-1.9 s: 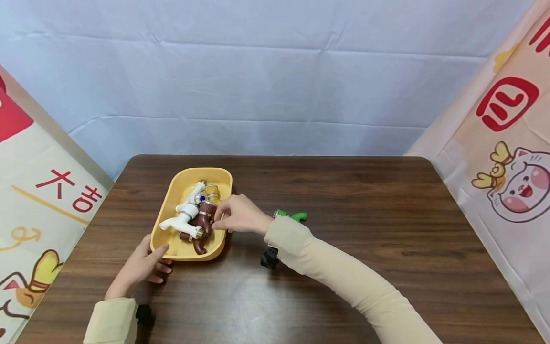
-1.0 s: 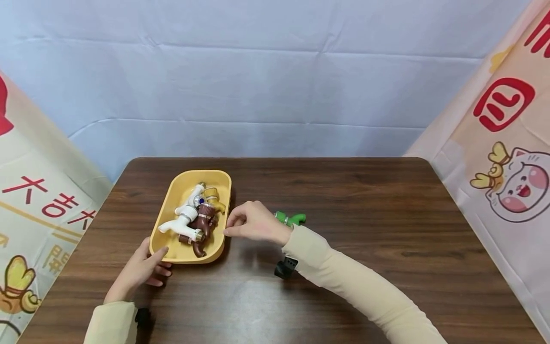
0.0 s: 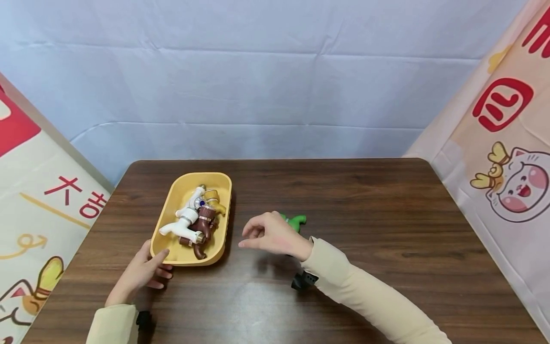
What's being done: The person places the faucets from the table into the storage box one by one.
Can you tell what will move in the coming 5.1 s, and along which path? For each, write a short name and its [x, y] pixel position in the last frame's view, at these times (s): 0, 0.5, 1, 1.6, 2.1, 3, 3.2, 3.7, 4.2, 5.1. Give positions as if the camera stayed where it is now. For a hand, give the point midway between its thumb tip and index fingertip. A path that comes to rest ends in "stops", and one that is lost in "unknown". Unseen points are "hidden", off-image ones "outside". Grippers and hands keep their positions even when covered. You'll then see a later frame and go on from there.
right hand: [248, 242] [253, 244] [263, 243] [275, 236] [287, 232] [294, 225] stops

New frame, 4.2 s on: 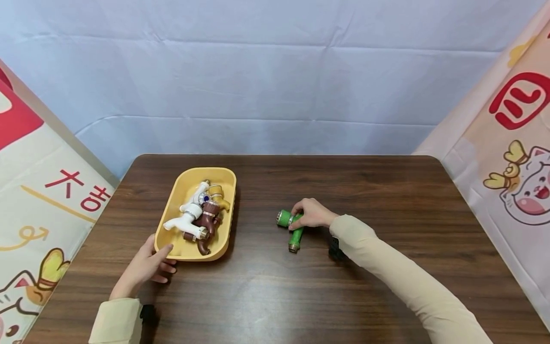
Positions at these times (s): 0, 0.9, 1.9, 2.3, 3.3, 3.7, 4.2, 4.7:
green faucet: [295, 226] [293, 224] [287, 218] [280, 210] [267, 195] [259, 192] [248, 187] [238, 183]
right hand: [297, 222] [296, 221] [290, 214] [283, 206] [271, 193] [263, 189] [252, 186] [244, 184]

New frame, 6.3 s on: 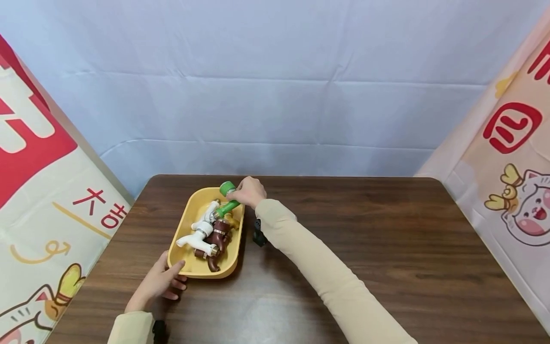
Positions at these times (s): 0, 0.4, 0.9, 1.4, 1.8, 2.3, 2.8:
green faucet: [231, 197] [225, 199] [218, 199] [212, 204] stops
left hand: [188, 256] [189, 257] [189, 257] [188, 256] [189, 256] [178, 247] [198, 241]
right hand: [238, 199] [234, 200] [228, 197] [228, 200] [230, 199] [240, 205] [251, 213]

